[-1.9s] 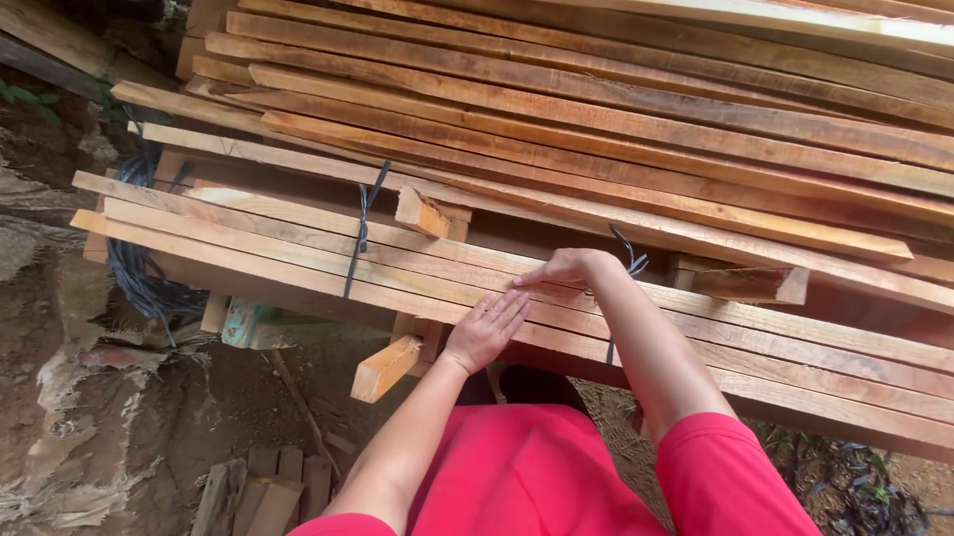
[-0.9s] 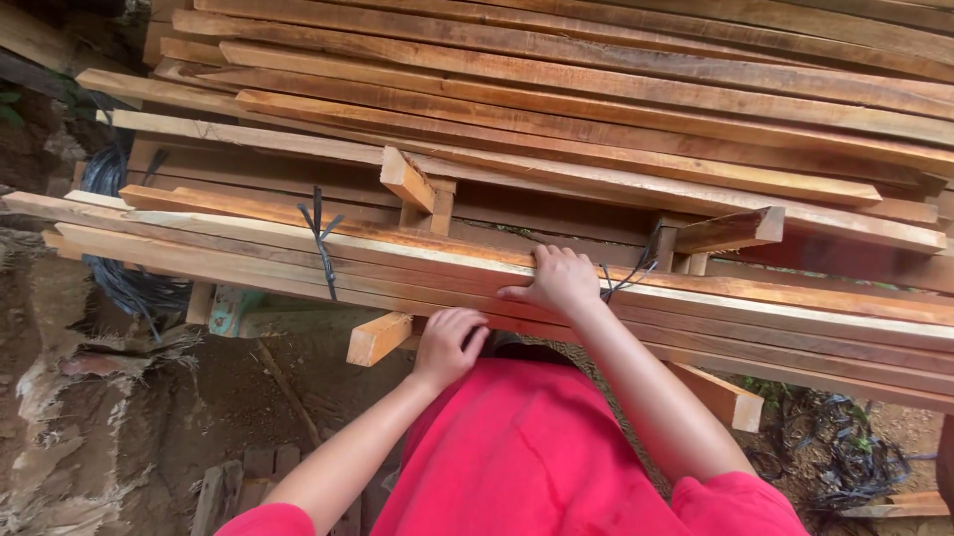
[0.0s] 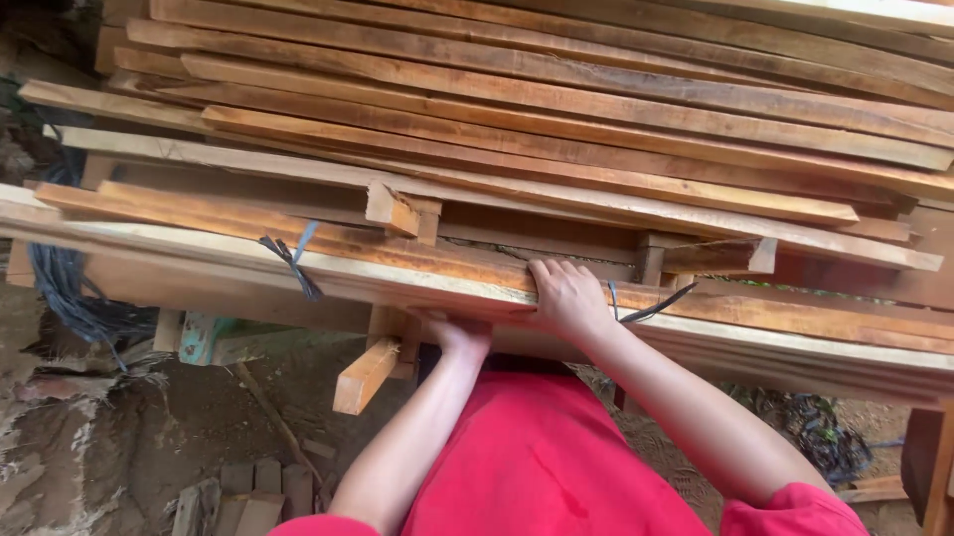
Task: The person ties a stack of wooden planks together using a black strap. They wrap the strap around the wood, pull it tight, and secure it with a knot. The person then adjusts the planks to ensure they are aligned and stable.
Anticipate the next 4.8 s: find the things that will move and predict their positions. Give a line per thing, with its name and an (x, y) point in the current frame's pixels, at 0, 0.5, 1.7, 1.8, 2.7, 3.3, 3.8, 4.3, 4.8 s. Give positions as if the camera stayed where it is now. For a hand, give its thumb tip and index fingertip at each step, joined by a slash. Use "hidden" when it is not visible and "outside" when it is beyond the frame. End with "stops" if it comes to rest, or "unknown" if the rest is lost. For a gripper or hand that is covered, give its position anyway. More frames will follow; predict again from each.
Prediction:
bundle of wooden planks tied with black straps: (499, 293) (504, 278) (507, 272) (505, 272) (512, 271) (511, 268) (508, 269) (505, 279) (501, 279)
left hand: (402, 310)/(439, 289) (429, 294)/(461, 280) (411, 293)/(437, 289) unknown
right hand: (521, 316)/(535, 266) (528, 313)/(537, 259) (548, 307)/(555, 256) (547, 305)/(553, 257) (542, 313)/(549, 253) (538, 305)/(551, 254) (505, 256)/(539, 266) (499, 240)/(530, 261) (501, 244)/(531, 260)

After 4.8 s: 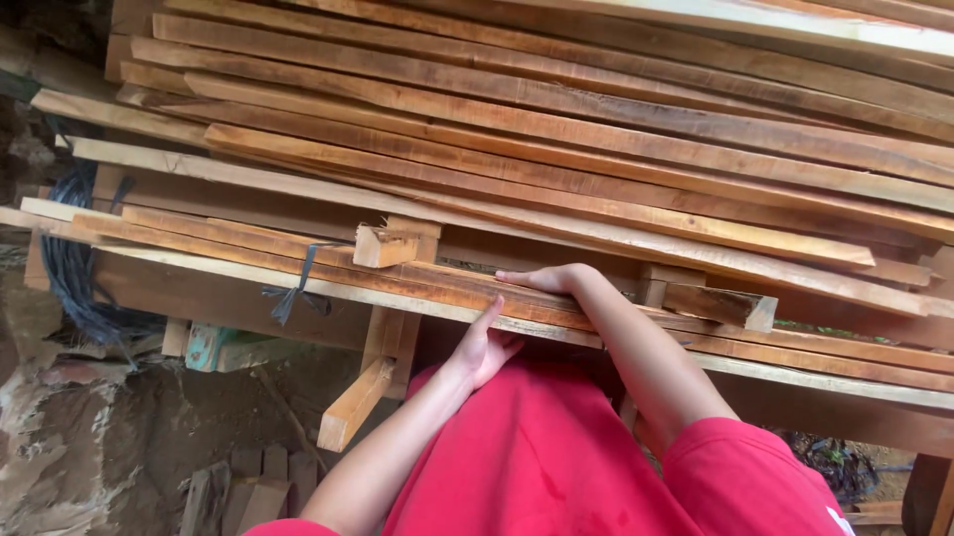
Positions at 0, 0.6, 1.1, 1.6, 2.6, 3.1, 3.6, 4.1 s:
left hand: (502, 281)/(507, 297) (527, 306)/(537, 321) (540, 305)/(547, 318) (548, 313)/(550, 318) (447, 258)/(439, 270) (431, 254)/(424, 279) (435, 255)/(431, 273) (429, 253)/(425, 258)
right hand: (496, 273)/(527, 284) (540, 288)/(569, 295) (536, 292)/(568, 292) (540, 291)/(570, 296) (499, 333)/(505, 276) (495, 329)/(503, 277) (521, 339)/(530, 264) (590, 336)/(586, 274)

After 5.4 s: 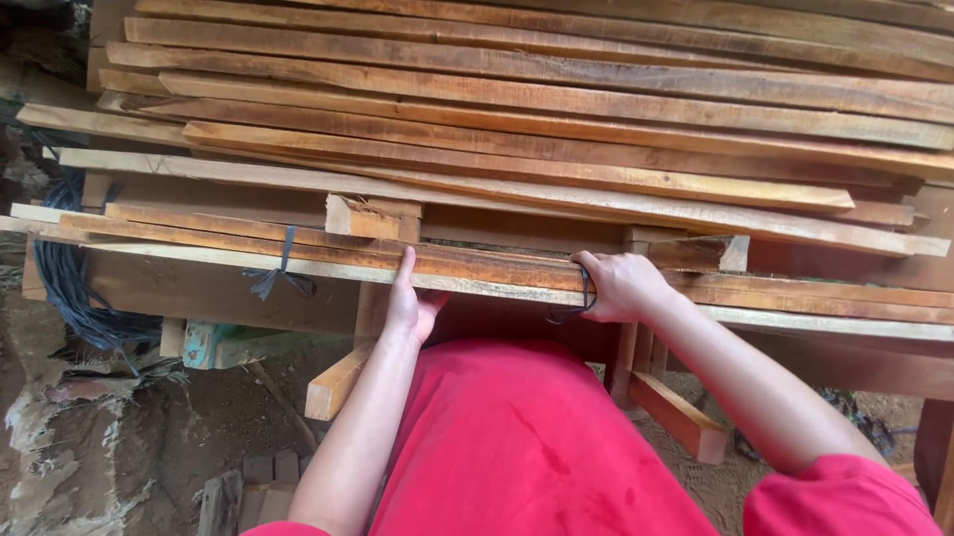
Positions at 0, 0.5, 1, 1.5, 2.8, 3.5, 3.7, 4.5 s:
bundle of wooden planks tied with black straps: (471, 272) (470, 275) (468, 274) (466, 276) (468, 273) (469, 272) (470, 299) (466, 290)
left hand: (408, 236)/(412, 249) (406, 238)/(408, 249) (410, 246)/(417, 254) (408, 246)/(415, 259) (358, 288)/(412, 282) (365, 296)/(418, 296) (364, 298)/(412, 297) (387, 299)/(433, 294)
right hand: (584, 318)/(589, 270) (548, 309)/(566, 266) (537, 294)/(554, 267) (536, 295)/(555, 267) (539, 273)/(546, 260) (549, 309)/(542, 259) (548, 332)/(538, 283) (552, 321)/(546, 265)

